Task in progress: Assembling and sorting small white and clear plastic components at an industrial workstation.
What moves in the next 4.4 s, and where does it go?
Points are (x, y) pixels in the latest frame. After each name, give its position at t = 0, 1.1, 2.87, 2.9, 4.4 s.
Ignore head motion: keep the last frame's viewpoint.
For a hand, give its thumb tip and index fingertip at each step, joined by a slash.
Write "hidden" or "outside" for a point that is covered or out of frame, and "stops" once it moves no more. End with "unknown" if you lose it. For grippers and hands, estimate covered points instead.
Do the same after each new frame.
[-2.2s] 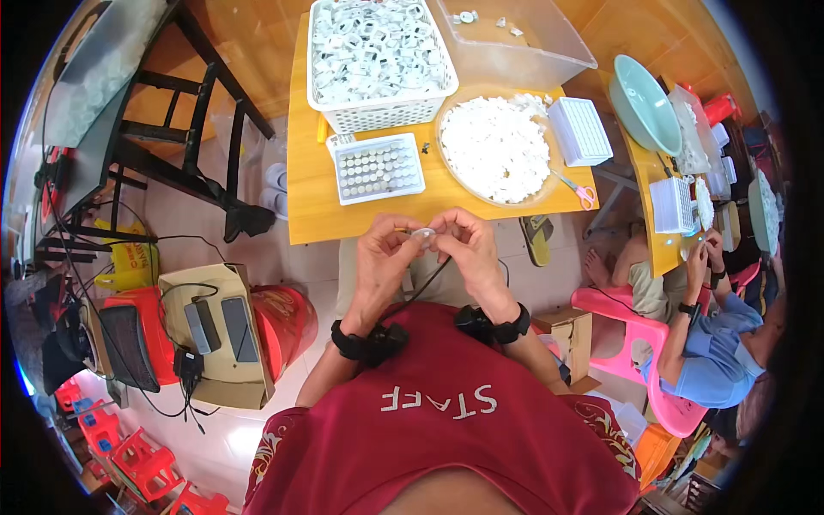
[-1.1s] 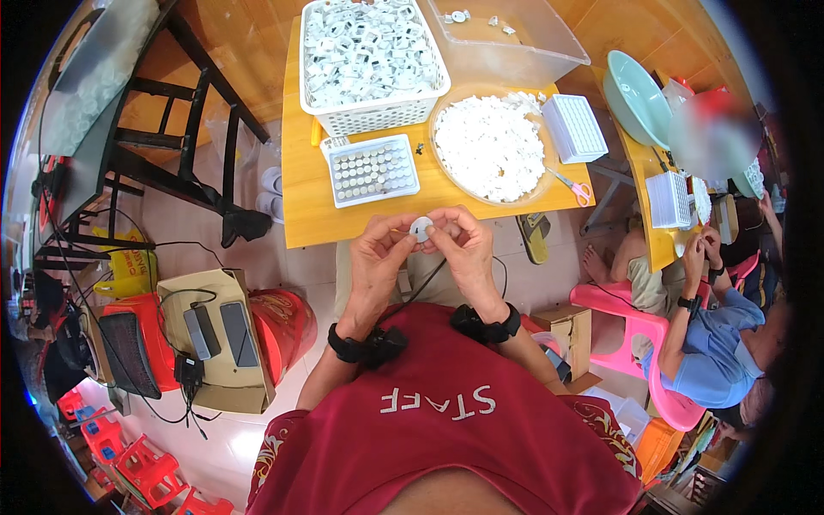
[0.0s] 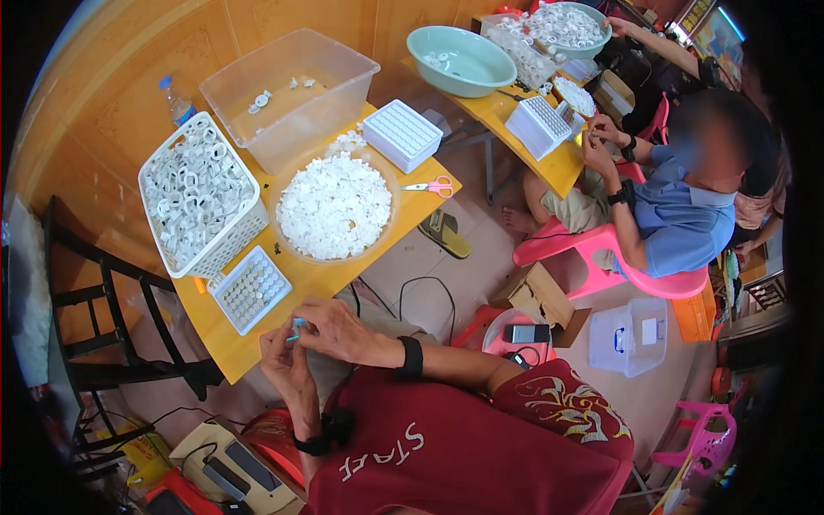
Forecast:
left hand: (301, 336)/(290, 318) (308, 332)/(301, 314) (265, 337)/(262, 330) (252, 339)/(250, 333) (219, 334)/(225, 332)
right hand: (304, 332)/(297, 318) (312, 323)/(307, 312) (317, 320)/(308, 311) (319, 317)/(310, 308) (369, 191)/(368, 188)

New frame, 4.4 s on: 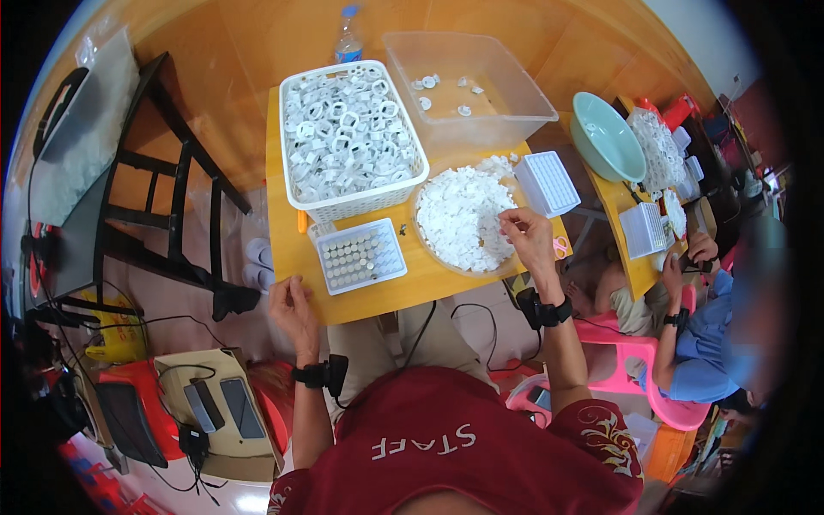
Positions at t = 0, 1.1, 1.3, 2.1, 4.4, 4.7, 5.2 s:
large clear plastic bin: (466, 93) (500, 24) (515, 46) (668, 103) (491, 86) (496, 85) (380, 90)
white perforated basket: (352, 139) (352, 139) (352, 139) (352, 139) (334, 140) (320, 131) (181, 205)
heap of white plastic ring housings: (349, 131) (349, 131) (349, 131) (349, 131) (331, 133) (314, 126) (158, 208)
left hand: (294, 279)/(299, 279) (291, 281)/(295, 281) (280, 273)/(279, 263) (259, 309)/(259, 302) (277, 199)/(294, 177) (249, 205)/(266, 177) (135, 326)/(136, 270)
right hand: (505, 221)/(503, 217) (553, 85)/(542, 81) (575, 120)/(566, 112) (671, 147)/(668, 151) (567, 122)/(560, 122) (574, 119)/(566, 119) (479, 86)/(473, 88)

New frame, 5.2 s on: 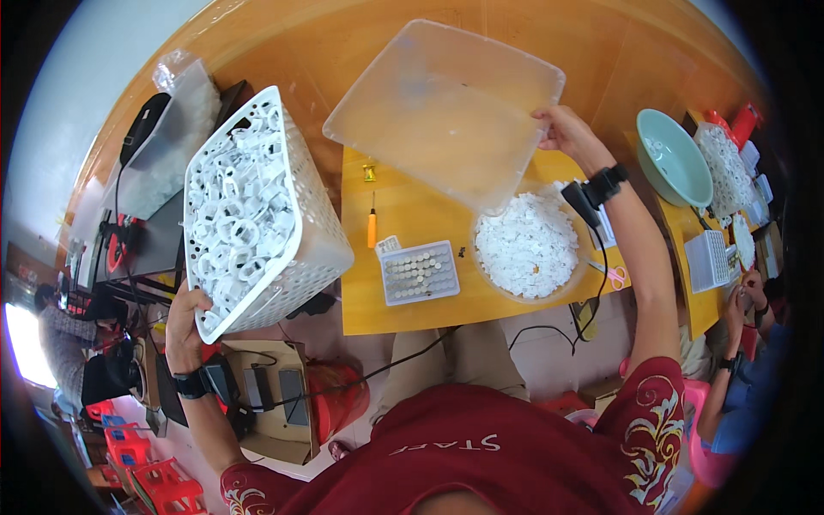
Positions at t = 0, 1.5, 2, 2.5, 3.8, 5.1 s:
large clear plastic bin: (447, 116) (387, 179) (387, 179) (387, 179) (387, 179) (406, 167)
white perforated basket: (257, 216) (325, 170) (354, 109) (388, 108) (400, 94) (480, 14)
heap of white plastic ring housings: (238, 216) (319, 135) (352, 115) hidden (436, 167) (422, 149)
left hand: (208, 305)/(216, 262) (243, 200)/(257, 192) (280, 65)/(303, 97) (310, 119)/(306, 132) (362, 190)/(339, 166) (385, 185)/(358, 166)
right hand: (535, 109)/(531, 112) (350, 215)/(369, 167) (366, 47)/(407, 66) (417, 35)/(432, 57) (435, 10)/(441, 24) (580, 63)/(567, 41)

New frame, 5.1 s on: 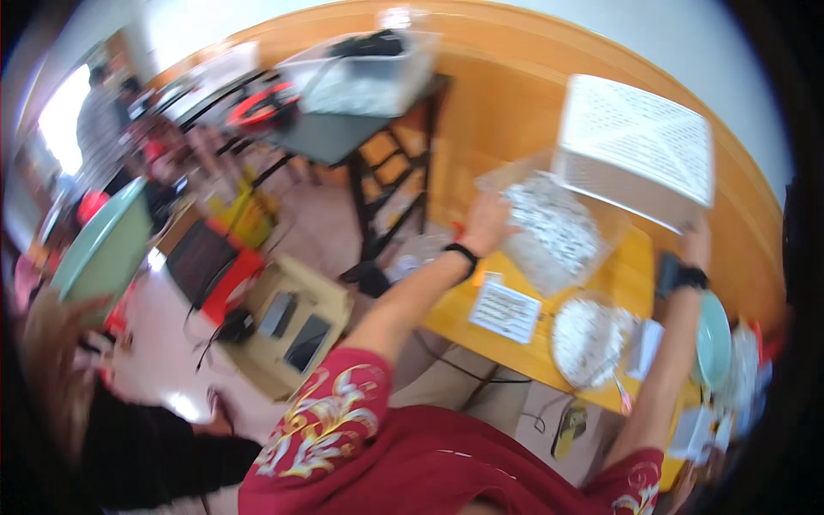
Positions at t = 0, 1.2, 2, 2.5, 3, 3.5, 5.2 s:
large clear plastic bin: (551, 225) (541, 215) (535, 219) (537, 219) (562, 224) stops
white perforated basket: (633, 148) (713, 287) (701, 272) (703, 287) (733, 321) (698, 262) (626, 244)
heap of white plastic ring housings: (554, 221) (540, 208) (536, 211) (537, 212) (565, 221) stops
left hand: (511, 230)/(500, 203) (527, 236)/(514, 225) (518, 217)/(499, 191) (520, 220)/(499, 192) (460, 298)/(475, 276) (358, 334)/(385, 284) (168, 451)/(128, 410)
right hand: (681, 222)/(680, 202) (709, 382)/(714, 372) (706, 360)/(709, 350) (704, 369)/(706, 357) (745, 416)/(750, 403) (712, 302)/(722, 295) (628, 280)/(638, 270)

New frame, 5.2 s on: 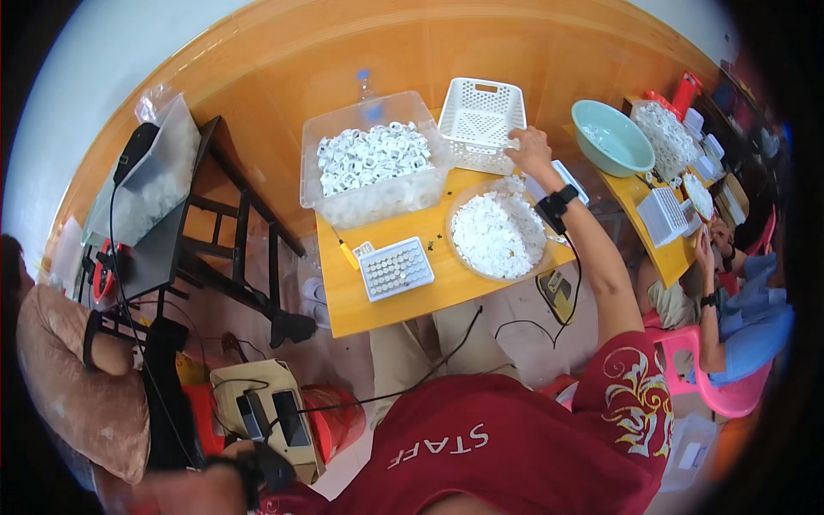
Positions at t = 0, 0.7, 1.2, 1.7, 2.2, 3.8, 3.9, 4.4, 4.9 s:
right hand: (507, 153)/(510, 139) (495, 162)/(491, 142) (497, 160)/(492, 153) (458, 199)/(462, 193) (456, 211)/(455, 208) (492, 168)/(484, 160) (495, 171)/(486, 163) (533, 214)/(535, 204) (502, 288)/(502, 278)

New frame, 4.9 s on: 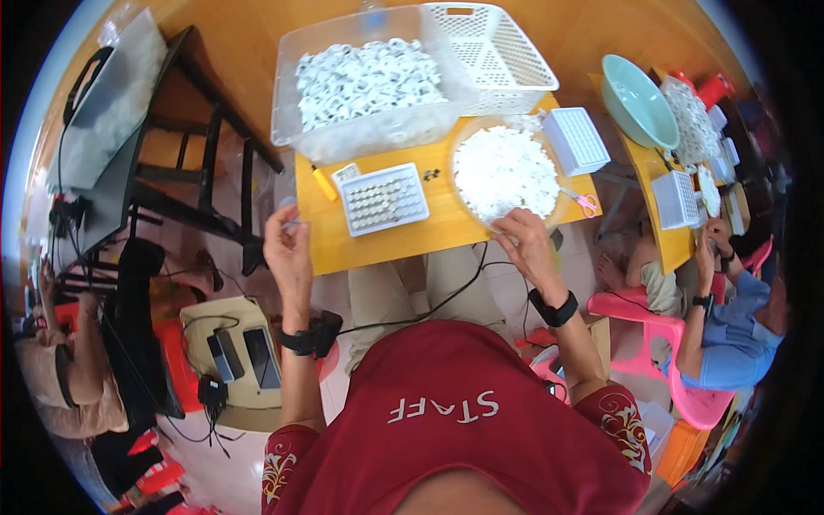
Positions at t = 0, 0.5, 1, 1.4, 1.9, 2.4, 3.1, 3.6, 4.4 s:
yellow-handled screwdriver: (323, 182) (323, 182) (323, 182) (314, 182) (281, 225) (511, 232) (552, 212) (549, 204) (562, 197)
round clear dish of white caps: (506, 174) (502, 179) (502, 179) (502, 179) (502, 179) (502, 179) (498, 177) (505, 177) (495, 190)
left hand: (305, 225)/(294, 206) (354, 229)/(334, 210) (345, 225)/(343, 210) (333, 187)/(313, 182) (282, 232)/(282, 227) (459, 256)/(452, 228) (482, 236)/(482, 234) (479, 248)/(489, 229) (390, 268)/(385, 255)
right hand: (497, 239)/(498, 228) (446, 220)/(447, 195) (411, 216)/(419, 185) (428, 126)/(427, 115) (419, 232)/(416, 220) (505, 254)/(509, 226) (552, 225)/(560, 212) (550, 221)/(561, 201) (588, 202)/(594, 191)

